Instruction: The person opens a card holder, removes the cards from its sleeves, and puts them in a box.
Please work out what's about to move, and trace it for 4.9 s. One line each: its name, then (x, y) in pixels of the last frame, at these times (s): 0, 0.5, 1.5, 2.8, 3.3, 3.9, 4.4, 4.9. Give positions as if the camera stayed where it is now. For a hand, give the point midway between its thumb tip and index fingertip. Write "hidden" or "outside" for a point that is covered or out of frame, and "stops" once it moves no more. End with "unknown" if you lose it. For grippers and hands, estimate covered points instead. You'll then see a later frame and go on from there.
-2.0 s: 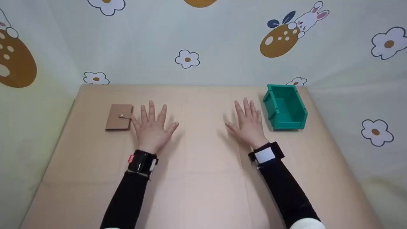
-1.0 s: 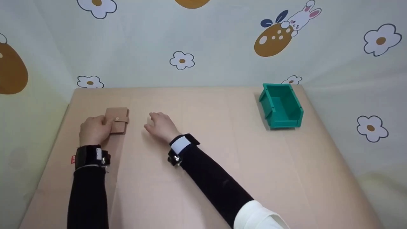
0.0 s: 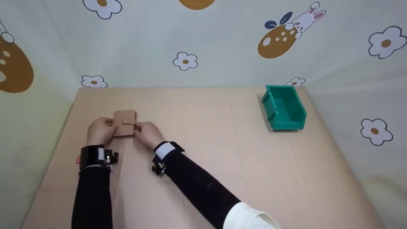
tan leather card holder: (125, 123) (125, 125) (165, 123) (207, 127) stops
left hand: (112, 125) (113, 128) (152, 125) (197, 132) stops
right hand: (132, 129) (135, 129) (173, 125) (214, 130) (213, 130) (213, 125) (205, 127) (206, 127)

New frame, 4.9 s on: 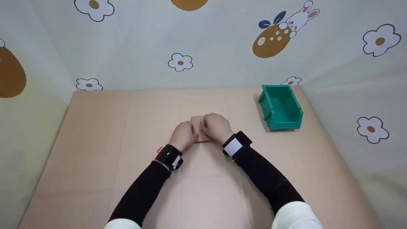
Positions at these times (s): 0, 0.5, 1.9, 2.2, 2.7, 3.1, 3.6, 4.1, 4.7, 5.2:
left hand: (193, 136) (192, 135) (192, 134) (192, 134) (192, 135) (192, 135) (192, 132) (206, 132) stops
right hand: (202, 128) (205, 128) (217, 121) (220, 125) (221, 129) stops

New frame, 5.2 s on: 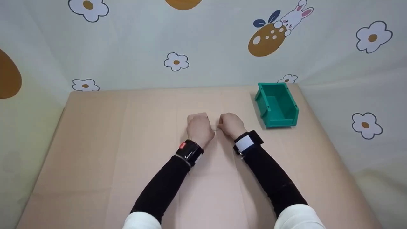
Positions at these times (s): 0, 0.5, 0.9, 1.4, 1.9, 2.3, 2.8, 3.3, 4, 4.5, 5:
tan leather card holder: (199, 126) (199, 128) (196, 128) (191, 128) stops
left hand: (205, 129) (192, 125) (177, 129) (166, 135) (164, 137) (165, 138) (166, 139) (167, 136) stops

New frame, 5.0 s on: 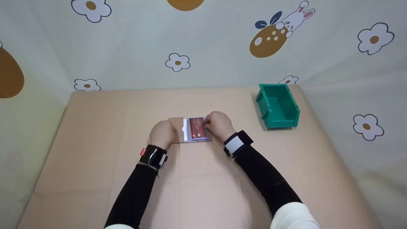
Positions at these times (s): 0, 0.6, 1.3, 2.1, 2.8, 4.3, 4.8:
left hand: (168, 134) (173, 132) (185, 132) (186, 133) (188, 131) (186, 130) (181, 131)

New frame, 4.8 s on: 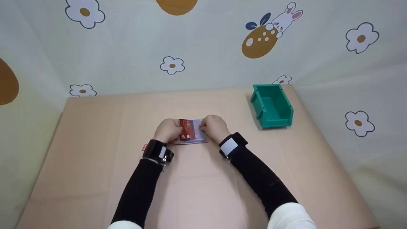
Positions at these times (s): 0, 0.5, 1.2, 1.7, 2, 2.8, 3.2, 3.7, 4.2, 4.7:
red VIP card: (187, 130) (182, 129) (182, 122) (186, 120) (187, 119) (191, 119) (193, 118) (205, 114) (229, 107) (262, 100)
left hand: (177, 132) (171, 131) (171, 125) (175, 122) (176, 121) (180, 122) (181, 122) (160, 128) (163, 132) (163, 132)
right hand: (198, 130) (198, 130) (198, 130) (198, 129) (201, 122) (196, 122) (197, 121) (209, 118) (233, 109) (268, 101)

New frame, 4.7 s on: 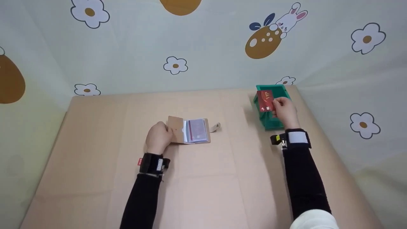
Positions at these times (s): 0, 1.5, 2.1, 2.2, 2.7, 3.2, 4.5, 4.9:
red VIP card: (266, 101) hidden (272, 114) stops
right hand: (271, 102) (261, 104) (219, 121) (214, 124) (204, 125) (200, 123) (199, 124) (198, 126)

